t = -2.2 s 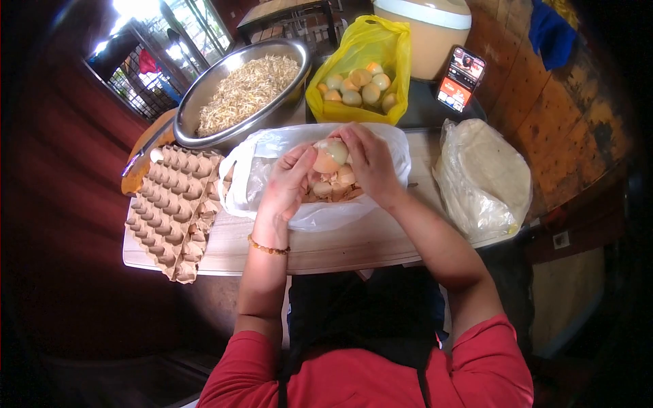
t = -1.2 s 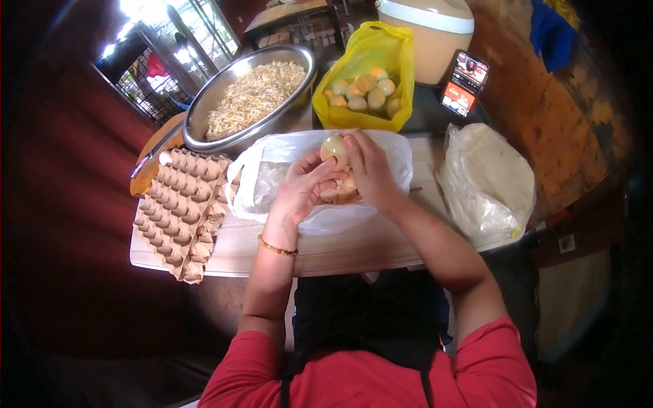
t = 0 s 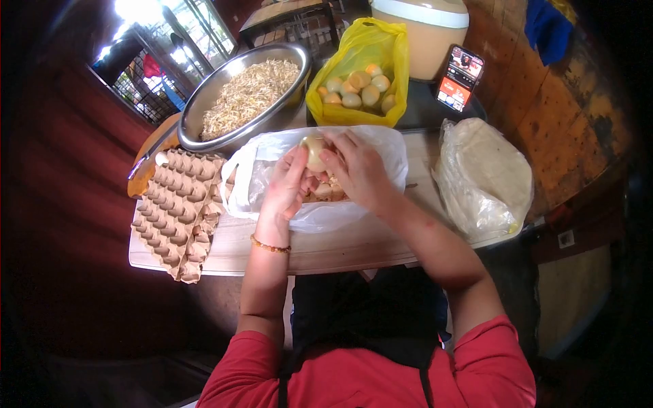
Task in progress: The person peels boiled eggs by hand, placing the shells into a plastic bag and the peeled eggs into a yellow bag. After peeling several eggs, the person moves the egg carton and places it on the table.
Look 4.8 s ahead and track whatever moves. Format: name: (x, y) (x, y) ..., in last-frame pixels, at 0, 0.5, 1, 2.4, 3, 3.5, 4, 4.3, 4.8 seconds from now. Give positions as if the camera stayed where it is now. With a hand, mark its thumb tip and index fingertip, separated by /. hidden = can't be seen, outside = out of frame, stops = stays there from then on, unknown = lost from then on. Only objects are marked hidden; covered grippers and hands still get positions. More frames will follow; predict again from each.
left hand: (298, 142)/(318, 146) (306, 147)/(325, 152) (302, 141)/(323, 147) (307, 150)/(319, 139) (308, 148)/(314, 144) (320, 153)/(324, 150) (313, 151)/(319, 144) (310, 147)/(315, 140) (316, 157)/(317, 145)
right hand: (323, 150)/(329, 139) (333, 144)/(330, 140) (335, 137)/(338, 135) (343, 135)/(345, 134) (320, 154)/(326, 133) (324, 150)/(336, 147) (344, 127)/(345, 136) (327, 140)/(328, 133) (337, 135)/(334, 137)

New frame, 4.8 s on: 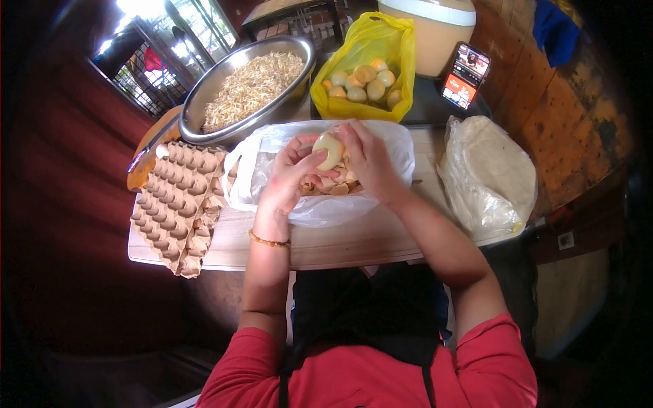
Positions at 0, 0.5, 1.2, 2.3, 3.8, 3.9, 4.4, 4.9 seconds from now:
boiled egg: (328, 150) (315, 142) (340, 78) hidden hidden hidden hidden hidden
white boiled egg: (162, 150) (162, 150) hidden hidden (333, 132) (331, 137) (317, 142) (311, 142)
left hand: (322, 150)/(322, 138) (302, 131)/(323, 132) (348, 81)/(341, 67) (167, 143)/(158, 140) (322, 129)/(336, 124) (322, 134)/(334, 128) (315, 142)/(324, 133) (310, 135)/(316, 128)
right hand: (343, 128)/(340, 130) (342, 124)/(350, 127) (322, 163)/(325, 142) (334, 157)/(322, 135) (332, 148)/(330, 106) (331, 149)/(328, 108) (322, 155)/(316, 116) (327, 144)/(320, 114)

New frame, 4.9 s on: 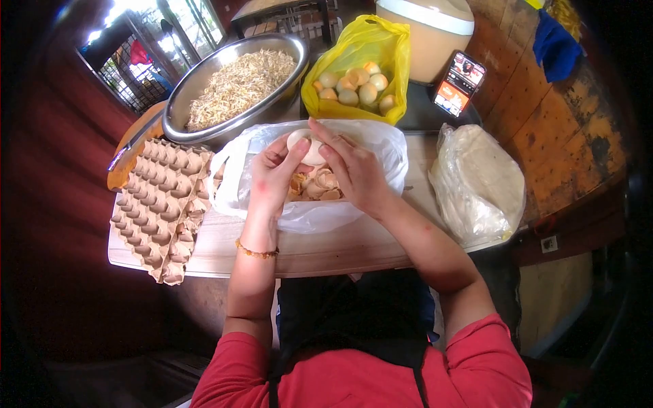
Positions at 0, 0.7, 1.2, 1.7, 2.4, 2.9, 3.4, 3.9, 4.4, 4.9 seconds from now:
white boiled egg: (307, 147) (305, 145) (307, 145) (314, 149) (313, 150) (323, 154) (313, 150) (320, 157) (315, 159) (324, 145)
left hand: (305, 139)/(311, 131) (294, 135)/(305, 133) (289, 134)/(307, 131) (291, 136)/(314, 139) (289, 133)/(315, 143) (310, 142)/(328, 156) (289, 135)/(313, 144) (298, 138)/(319, 150) (295, 139)/(318, 146) (313, 144)/(319, 133)
right hand: (323, 150)/(317, 118) (324, 150)/(319, 127) (324, 150)/(326, 129) (335, 142)/(332, 131) (326, 150)/(319, 125) (335, 142)/(334, 134) (336, 138)/(337, 127) (327, 149)/(328, 139) (340, 131)/(343, 130) (330, 138)/(331, 122)

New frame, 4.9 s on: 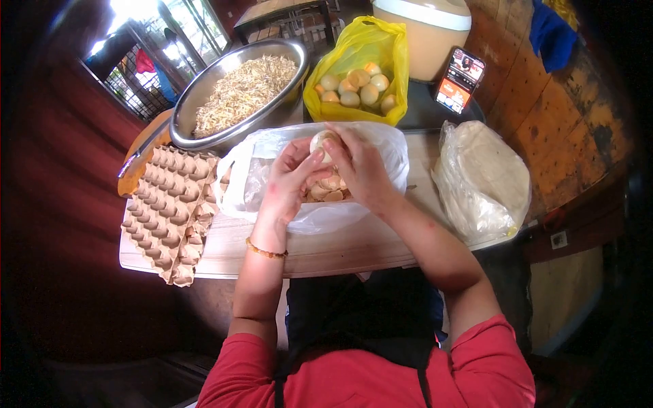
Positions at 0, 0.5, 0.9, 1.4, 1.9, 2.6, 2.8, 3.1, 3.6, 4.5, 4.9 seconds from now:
left hand: (314, 147)/(319, 135) (328, 157)/(326, 138) (322, 152)/(327, 141) (306, 143)/(313, 136) (321, 151)/(316, 132) (324, 153)/(318, 136) (328, 154)/(321, 138) (322, 153)/(319, 136) (323, 152)/(327, 136) (324, 154)/(329, 142) (305, 143)/(316, 135)
right hand: (329, 140)/(330, 124) (329, 148)/(329, 134) (334, 142)/(337, 132) (322, 145)/(332, 126) (333, 141)/(334, 126) (333, 139)/(332, 142) (336, 138)/(331, 135) (336, 139)/(332, 133) (343, 131)/(337, 120) (338, 138)/(335, 133) (343, 133)/(341, 136)

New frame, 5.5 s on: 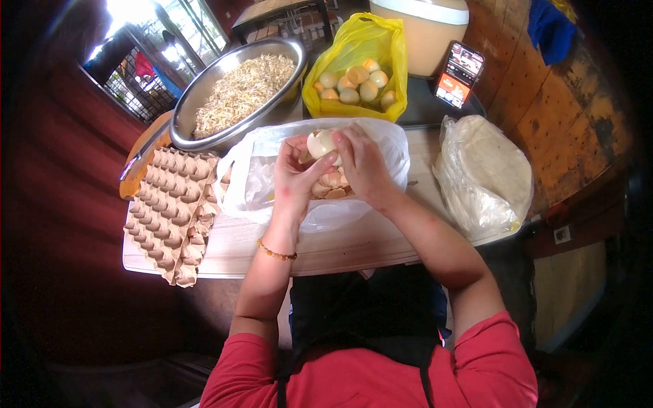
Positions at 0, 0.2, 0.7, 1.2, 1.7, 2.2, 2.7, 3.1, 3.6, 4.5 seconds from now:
white boiled egg: (323, 146) (324, 147) (325, 147) (321, 151) (321, 151) (308, 144) (322, 147) (322, 150) (311, 145) (323, 142)
left hand: (329, 153)/(317, 136) (330, 154)/(317, 136) (330, 154)/(315, 135) (332, 153)/(318, 137) (329, 152)/(316, 137) (307, 144)/(300, 131) (319, 150)/(314, 131) (326, 151)/(317, 134) (307, 140)/(309, 131) (325, 154)/(309, 127)
right hand: (336, 133)/(333, 136) (339, 132)/(337, 133) (340, 132)/(338, 132) (337, 136)/(334, 137) (337, 135)/(334, 136) (350, 126)/(346, 127) (328, 140)/(332, 126) (333, 138)/(331, 130) (343, 130)/(341, 123) (332, 139)/(328, 125)

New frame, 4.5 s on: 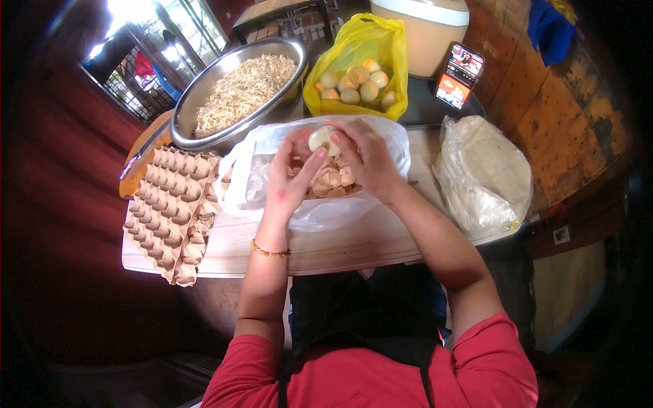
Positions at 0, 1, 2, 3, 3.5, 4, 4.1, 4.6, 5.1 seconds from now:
white boiled egg: (324, 142) (316, 144) (305, 142) (313, 148) (303, 150) (303, 145) (305, 146) (311, 146) (301, 143)
left hand: (327, 153)/(310, 126) (317, 146)/(321, 138) (304, 150)/(302, 131) (292, 135)/(320, 145) (292, 134)/(316, 141) (298, 138)/(313, 130) (302, 139)/(314, 129) (303, 140)/(314, 132) (280, 133)/(306, 135)
right hand: (333, 138)/(330, 125) (333, 140)/(329, 124) (348, 125)/(354, 113) (341, 129)/(339, 141) (344, 125)/(339, 142) (317, 161)/(323, 140) (319, 157)/(325, 140) (332, 152)/(332, 140) (336, 145)/(332, 125)

